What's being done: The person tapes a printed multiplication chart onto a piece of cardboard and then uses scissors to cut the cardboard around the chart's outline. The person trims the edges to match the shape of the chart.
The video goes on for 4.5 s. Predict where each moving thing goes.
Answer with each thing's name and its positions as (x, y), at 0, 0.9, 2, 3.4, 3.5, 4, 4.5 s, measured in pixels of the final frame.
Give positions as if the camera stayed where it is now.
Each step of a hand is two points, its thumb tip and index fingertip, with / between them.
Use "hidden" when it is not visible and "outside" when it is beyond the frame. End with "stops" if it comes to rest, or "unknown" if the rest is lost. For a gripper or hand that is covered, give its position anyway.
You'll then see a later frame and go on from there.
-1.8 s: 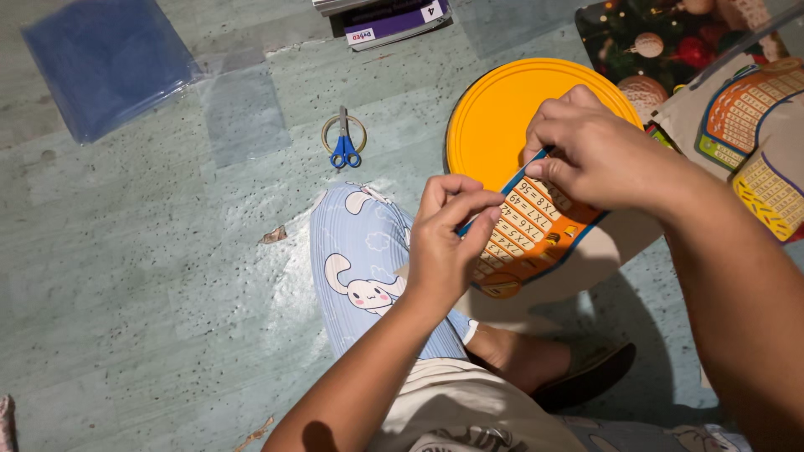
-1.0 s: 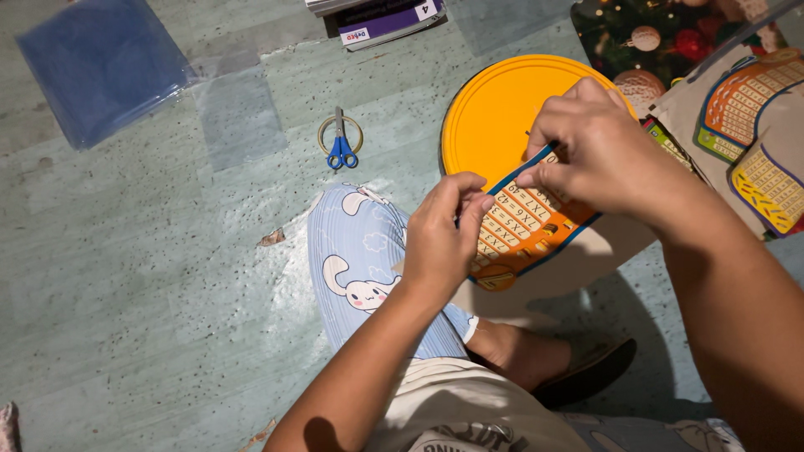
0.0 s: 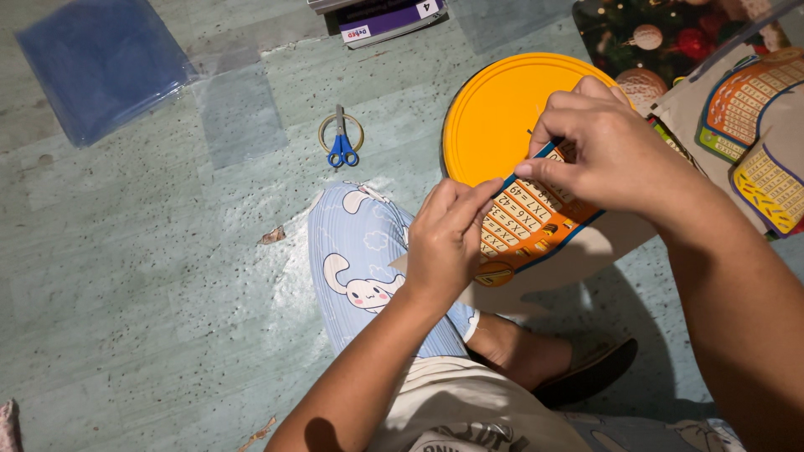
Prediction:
orange 7-times multiplication chart: (548, 201) (547, 201) (560, 212) (567, 181) (565, 178) (554, 179) (550, 175)
large beige cardboard piece: (582, 252) (581, 251) (585, 259) (611, 250) (605, 247) (601, 229) (596, 222)
left hand: (486, 204)/(496, 181) (483, 198)/(495, 185) (498, 225)/(492, 224) (502, 249)/(503, 256) (500, 247)/(502, 256) (496, 237)/(499, 248) (466, 236)/(475, 240)
right hand: (525, 176)/(543, 155) (527, 174)/(519, 163) (524, 200)/(521, 185) (553, 138)/(555, 79) (546, 158)/(546, 105) (520, 228)/(522, 181) (517, 225)/(520, 177)

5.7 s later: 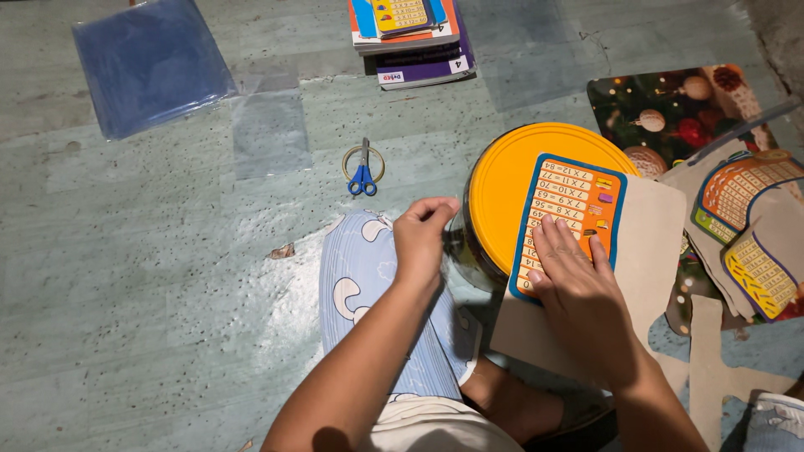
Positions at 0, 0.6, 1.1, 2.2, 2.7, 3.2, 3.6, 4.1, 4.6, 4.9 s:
small clear tape piece: (457, 206) (463, 203) (505, 230) (525, 227) (524, 227) (523, 229) (521, 231) (520, 231) (518, 230) hidden
left hand: (453, 204)/(455, 201) (459, 208)/(451, 206) (495, 226)/(488, 216) (510, 225)/(509, 225) (509, 225)/(506, 225) (509, 225)/(507, 225) (507, 224)/(506, 224) (516, 226)/(505, 221) (516, 224)/(507, 215) (515, 219)/(510, 201)
right hand: (537, 273)/(538, 230) (534, 275)/(540, 229) (528, 279)/(531, 241) (521, 283)/(533, 243) (523, 282)/(530, 246) (523, 281)/(525, 247) (523, 281)/(520, 253) stops

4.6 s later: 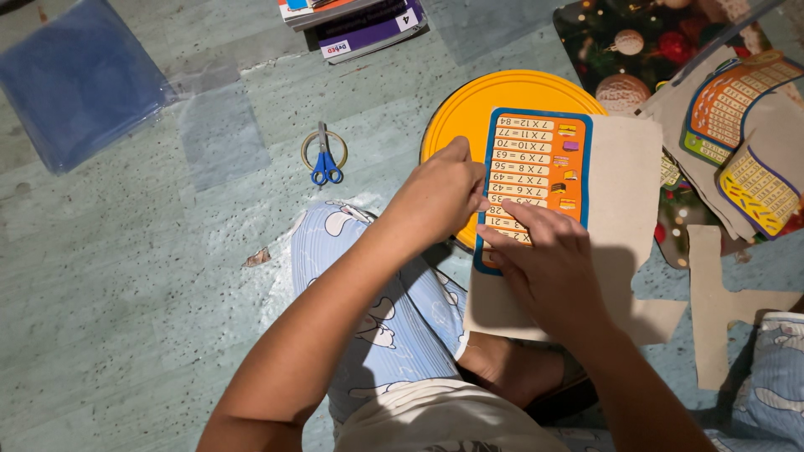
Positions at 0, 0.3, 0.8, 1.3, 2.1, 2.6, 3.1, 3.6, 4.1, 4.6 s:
orange 7-times multiplication chart: (534, 193) (534, 194) (534, 192) (532, 194) (529, 192) (530, 188) (526, 187) (538, 175) (551, 192) (551, 182)
left hand: (484, 198)/(473, 190) (481, 192)/(472, 174) (482, 189)/(470, 177) (482, 204)/(468, 186) (483, 223)/(465, 194) (476, 252)/(471, 267) (478, 246)/(476, 255) (492, 244)/(486, 252) (468, 245)/(460, 247) (470, 218)/(465, 206)
right hand: (492, 258)/(483, 235) (492, 258)/(483, 231) (494, 258)/(484, 233) (492, 258)/(484, 236) (492, 256)/(504, 219) (496, 248)/(502, 212) (505, 241)/(508, 200) (512, 224)/(515, 177) (515, 206)/(512, 178) (506, 199)/(513, 167)

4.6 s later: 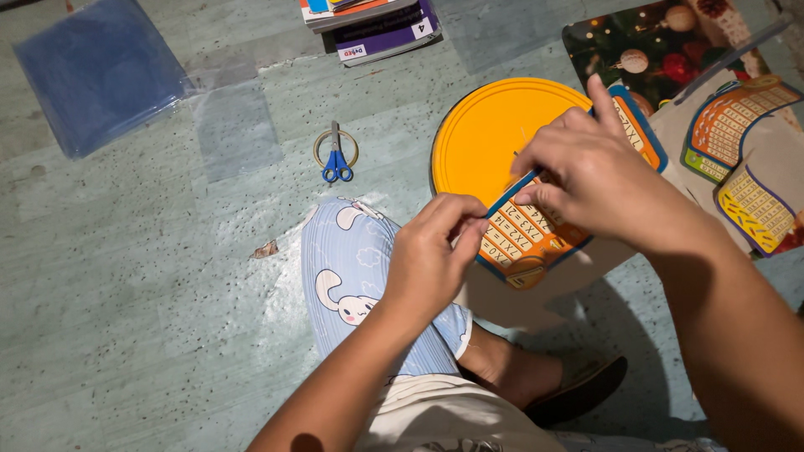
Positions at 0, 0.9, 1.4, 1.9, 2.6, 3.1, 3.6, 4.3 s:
orange 7-times multiplication chart: (568, 191) (570, 187) (572, 188) (575, 189) (574, 188) (564, 193) (566, 168) (537, 179)
large beige cardboard piece: (590, 251) (590, 251) (590, 252) (593, 252) (596, 252) (592, 249) (594, 219) (588, 221)
left hand: (484, 222)/(480, 210) (483, 219)/(493, 199) (484, 220)/(492, 200) (491, 216)/(494, 207) (494, 232)/(486, 233) (494, 233)/(488, 235) (495, 269)/(493, 265) (481, 254)/(487, 266)
right hand: (519, 205)/(528, 174) (524, 198)/(522, 181) (527, 197)/(526, 177) (527, 203)/(529, 185) (522, 205)/(523, 199) (517, 203)/(519, 196) (527, 186)/(522, 188) (488, 307)/(509, 224)

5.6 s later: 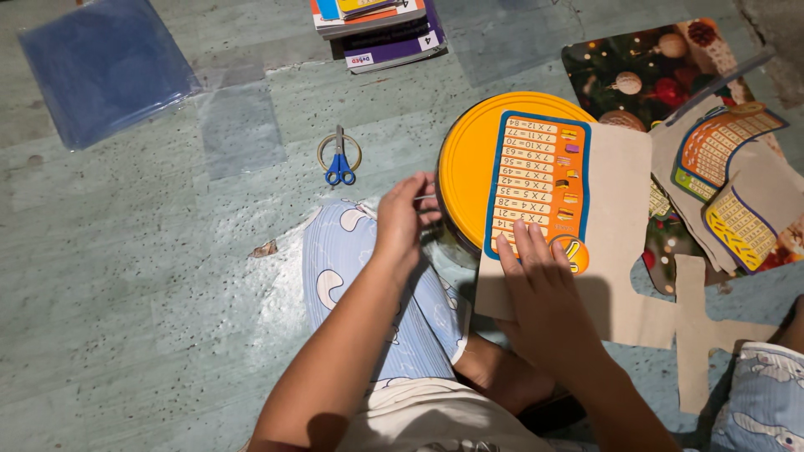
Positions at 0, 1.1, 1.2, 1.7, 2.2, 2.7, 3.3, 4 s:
small clear tape piece: (426, 197) (430, 169) (430, 164) (485, 213) (501, 234) (507, 237) (502, 234) (510, 234)
left hand: (419, 176)/(433, 177) (421, 174)/(420, 177) (421, 171)/(419, 173) (470, 208)/(467, 208) (496, 236)/(492, 229) (506, 230)/(498, 207) (496, 220)/(489, 215) (512, 242)/(517, 211)
right hand: (500, 318)/(502, 240) (501, 319)/(501, 241) (499, 317)/(500, 241) (485, 323)/(500, 236) (512, 240)/(509, 238) (514, 246)/(511, 230) (518, 241)/(512, 232) (524, 240)/(520, 228)

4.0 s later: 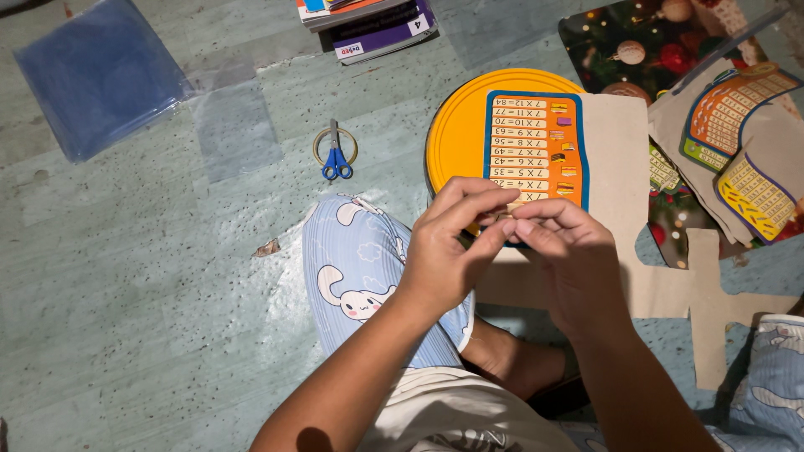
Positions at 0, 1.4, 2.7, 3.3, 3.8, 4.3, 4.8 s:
orange 7-times multiplication chart: (535, 169) (537, 169) (514, 195) (508, 194) (510, 193) stops
large beige cardboard piece: (583, 207) (582, 206) (564, 232) (558, 229) stops
small clear tape piece: (510, 218) (466, 224) (457, 239) (453, 242) (459, 243) (462, 246) (462, 250)
left hand: (511, 227)/(514, 195) (460, 224)/(450, 183) (452, 248)/(433, 210) (442, 236)/(431, 205) (450, 239)/(435, 204) (456, 241)/(426, 186) (456, 249)/(425, 189)
right hand: (526, 225)/(521, 212) (487, 310)/(500, 223) (505, 256)/(519, 205) (484, 311)/(494, 224) (481, 321)/(482, 233) (473, 319)/(479, 231) (485, 333)/(473, 232)

